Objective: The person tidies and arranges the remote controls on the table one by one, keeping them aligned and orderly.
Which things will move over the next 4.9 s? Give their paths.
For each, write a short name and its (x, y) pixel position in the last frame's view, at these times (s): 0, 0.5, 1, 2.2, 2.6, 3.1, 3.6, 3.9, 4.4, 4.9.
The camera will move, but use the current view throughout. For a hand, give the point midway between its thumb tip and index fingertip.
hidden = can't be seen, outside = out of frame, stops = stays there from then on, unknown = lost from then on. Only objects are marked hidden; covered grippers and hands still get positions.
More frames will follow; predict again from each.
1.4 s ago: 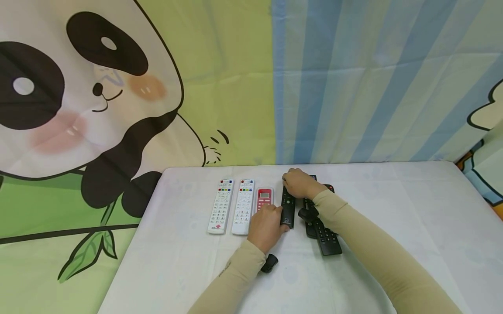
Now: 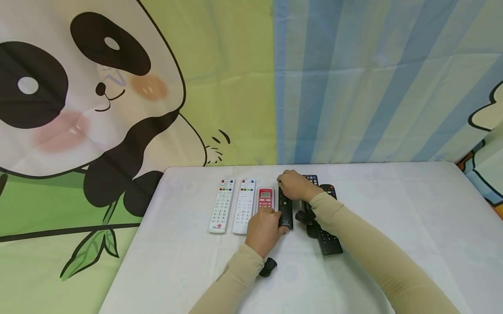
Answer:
left hand: (283, 224) (284, 225) (284, 226) (285, 224) (288, 225) (296, 228) (304, 228) (308, 229) stops
right hand: (276, 183) (275, 186) (275, 188) (280, 180) (286, 178) (294, 177) (300, 175) stops

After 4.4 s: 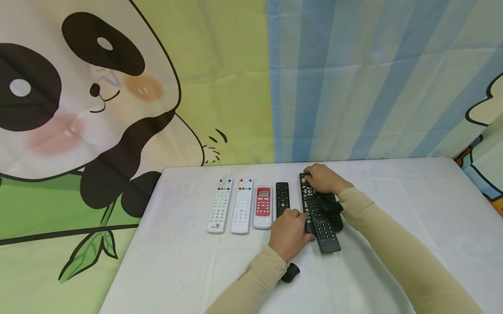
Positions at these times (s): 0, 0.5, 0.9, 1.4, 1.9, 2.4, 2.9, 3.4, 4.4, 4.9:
wide dark gray remote: (323, 225) (323, 225) (323, 225) (323, 225) (323, 225) (323, 225) (323, 225) (323, 225) (315, 224) (315, 218)
left hand: (309, 227) (308, 227) (304, 228) (301, 229) (300, 228) (299, 231) (303, 234) (310, 239) (312, 238) (313, 233)
right hand: (303, 173) (300, 174) (295, 174) (294, 175) (297, 175) (303, 174) (306, 182) (306, 195) (307, 199) (310, 193)

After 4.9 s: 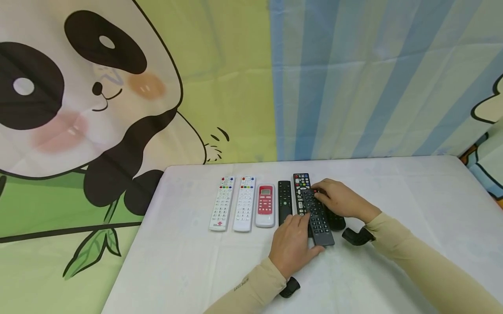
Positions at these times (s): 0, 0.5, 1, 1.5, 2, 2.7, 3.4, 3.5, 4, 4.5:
wide dark gray remote: (317, 216) (324, 211) (332, 209) (340, 208) (349, 206) (357, 203) stops
left hand: (315, 231) (320, 227) (327, 225) (336, 224) (346, 222) (356, 219) stops
right hand: (312, 192) (321, 187) (331, 185) (340, 184) (348, 182) (355, 179) stops

